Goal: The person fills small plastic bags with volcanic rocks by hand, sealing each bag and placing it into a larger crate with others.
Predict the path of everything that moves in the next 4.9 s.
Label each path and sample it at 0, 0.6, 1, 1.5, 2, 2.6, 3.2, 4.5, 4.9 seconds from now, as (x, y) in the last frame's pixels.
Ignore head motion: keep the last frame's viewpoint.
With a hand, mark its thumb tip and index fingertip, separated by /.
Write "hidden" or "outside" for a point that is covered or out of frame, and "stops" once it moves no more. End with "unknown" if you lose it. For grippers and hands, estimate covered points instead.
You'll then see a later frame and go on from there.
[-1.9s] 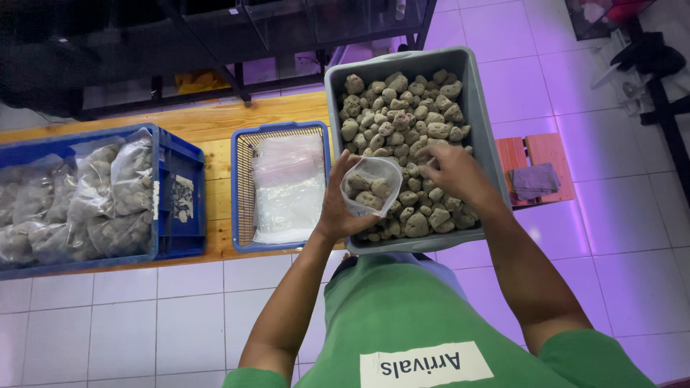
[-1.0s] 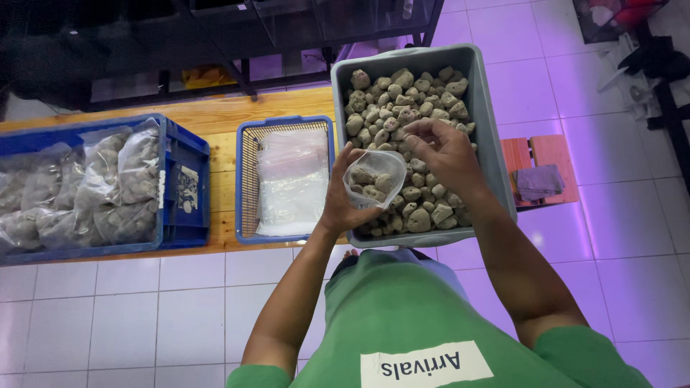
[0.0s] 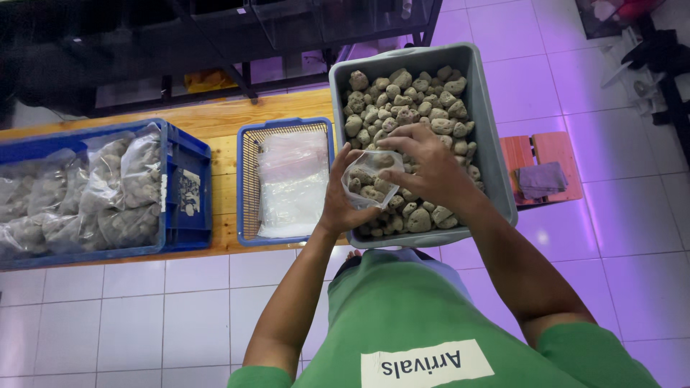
clear zip bag of rocks: (373, 179) (372, 180) (372, 180) (374, 180) (388, 179) (376, 171) (380, 174) stops
left hand: (385, 214)/(345, 150) (384, 216)/(345, 152) (384, 215)/(347, 151) (369, 224)/(369, 147) (398, 216)/(381, 159) (387, 205)/(374, 167) (397, 212)/(375, 153) (401, 214)/(370, 152) (403, 212)/(370, 149)
right hand: (379, 177)/(382, 148) (427, 173)/(424, 164) (393, 174)/(391, 154) (380, 215)/(386, 210) (423, 167)/(422, 170) (430, 159)/(429, 136) (423, 195)/(420, 183) (429, 204)/(430, 194) (423, 165)/(426, 140)

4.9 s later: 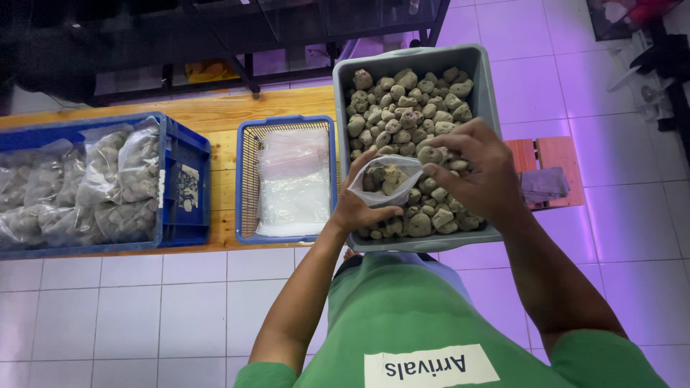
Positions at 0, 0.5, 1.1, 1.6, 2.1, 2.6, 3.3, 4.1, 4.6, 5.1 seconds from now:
clear zip bag of rocks: (385, 181) (393, 179) (395, 183) (390, 181) (396, 183) (389, 184) (391, 182) (390, 185) (407, 184) (411, 181)
left hand: (402, 218)/(371, 153) (406, 217)/(379, 152) (408, 221)/(386, 156) (401, 213)/(377, 152) (408, 215)/(383, 156) (410, 217)/(385, 158) (401, 213)/(381, 160) (403, 213)/(385, 159) (413, 190)/(408, 175) (420, 181)/(408, 177)
right hand: (425, 173)/(429, 147) (452, 164)/(452, 155) (450, 168)/(455, 144) (449, 151)/(453, 140) (439, 202)/(449, 180) (395, 194)/(400, 163) (457, 176)/(464, 162) (415, 180)/(411, 170) (441, 172)/(441, 169) (406, 185)/(413, 174)

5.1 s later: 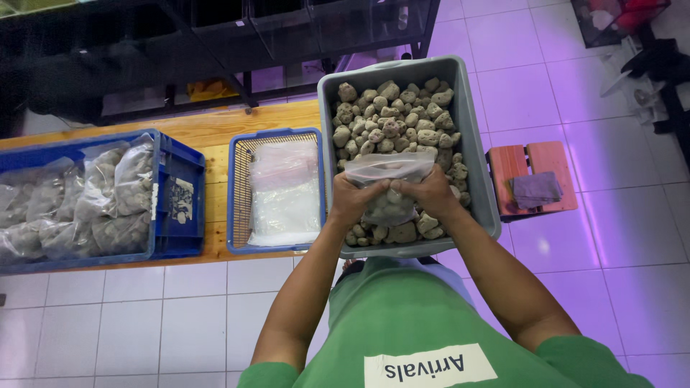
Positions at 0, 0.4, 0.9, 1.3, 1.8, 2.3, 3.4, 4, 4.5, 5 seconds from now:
clear zip bag of rocks: (390, 185) (389, 184) (389, 185) (389, 185) (388, 189) (387, 188) (391, 179) (364, 198) (334, 214) (319, 229)
left hand: (397, 185)/(386, 182) (365, 169)/(365, 173) (354, 175)/(354, 177) (352, 174)/(353, 177) (379, 173)/(369, 169) (387, 178)/(369, 156) (396, 226)/(377, 175) (311, 183)/(357, 173) (312, 210)/(331, 202) (320, 240)/(306, 204)
right hand: (386, 190)/(393, 180) (416, 162)/(416, 166) (427, 162)/(433, 168) (428, 161)/(432, 165) (399, 180)/(409, 167) (394, 178)/(412, 152) (429, 159)/(433, 135) (375, 228)/(369, 209) (345, 243)/(342, 227) (317, 246)/(322, 233)

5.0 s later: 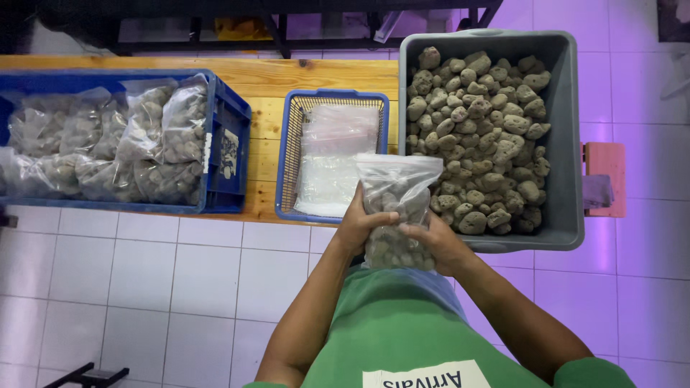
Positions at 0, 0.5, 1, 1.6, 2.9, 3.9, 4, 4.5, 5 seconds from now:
clear zip bag of rocks: (397, 211) (338, 204) (253, 203) (199, 183) (71, 119) (101, 116) (96, 114) (98, 115) (88, 111)
left hand: (401, 225)/(383, 182) (336, 209)/(329, 184) (248, 216)/(242, 181) (191, 187)/(186, 165) (58, 113)/(62, 98) (76, 143)/(92, 133) (65, 140)/(77, 118) (63, 119)/(95, 125) (55, 132)/(31, 97)
right hand: (397, 230)/(394, 215) (320, 225)/(325, 222) (232, 229)/(249, 205) (174, 218)/(191, 185) (43, 165)/(60, 118) (113, 169)/(100, 139) (104, 171)/(95, 139) (113, 169)/(94, 138) (97, 170)/(101, 144)

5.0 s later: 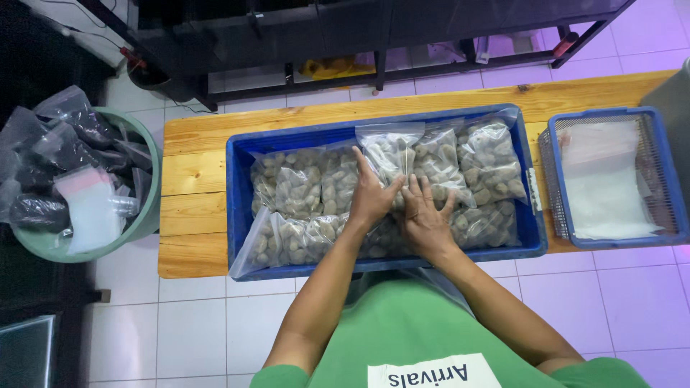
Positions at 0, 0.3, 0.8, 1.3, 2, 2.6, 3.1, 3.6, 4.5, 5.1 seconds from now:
clear zip bag: hidden hidden hidden hidden hidden (616, 182) (627, 182) (669, 193) (669, 193) outside
left hand: (406, 187)/(355, 154) (406, 190)/(366, 155) (434, 209)/(412, 172) (579, 222)/(571, 185) (651, 214)/(650, 195) (624, 211)/(621, 189) (626, 192)/(625, 193) (641, 194)/(646, 196) (689, 199)/(685, 195) (656, 187)/(657, 184)
right hand: (398, 223)/(405, 194) (401, 220)/(407, 195) (416, 225)/(422, 208) (566, 225)/(568, 202) (651, 216)/(647, 207) (688, 209)/(683, 201) outside outside/(687, 182) outside/(682, 197) outside

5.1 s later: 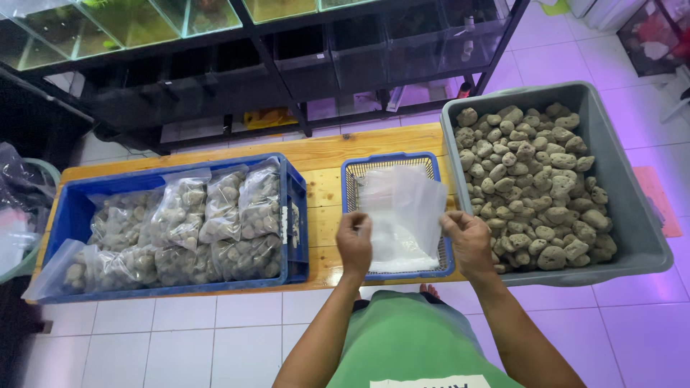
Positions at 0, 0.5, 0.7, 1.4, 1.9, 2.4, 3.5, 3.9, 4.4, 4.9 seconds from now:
clear zip bag: (408, 221) (431, 227) (436, 227) (445, 236) (453, 229) (499, 205) (533, 211) (533, 210) (536, 217) (556, 220)
large porous gray rock: hidden hidden hidden hidden hidden hidden hidden hidden (579, 201) (627, 215)
left hand: (369, 225)/(369, 222) (431, 242)/(431, 247) (440, 242)/(441, 247) (456, 242)/(448, 236) (451, 248)/(450, 243) (526, 263)/(539, 234) (558, 242)/(493, 189) (570, 246)/(506, 186) (566, 254)/(502, 189) (586, 252)/(535, 190)
right hand: (440, 222)/(438, 224) (438, 248)/(437, 250) (448, 250)/(450, 249) (455, 249)/(453, 234) (467, 233)/(462, 226) (520, 255)/(535, 245) (576, 209)/(590, 177) (572, 214)/(588, 182) (578, 224)/(577, 196) (638, 239)/(608, 200)

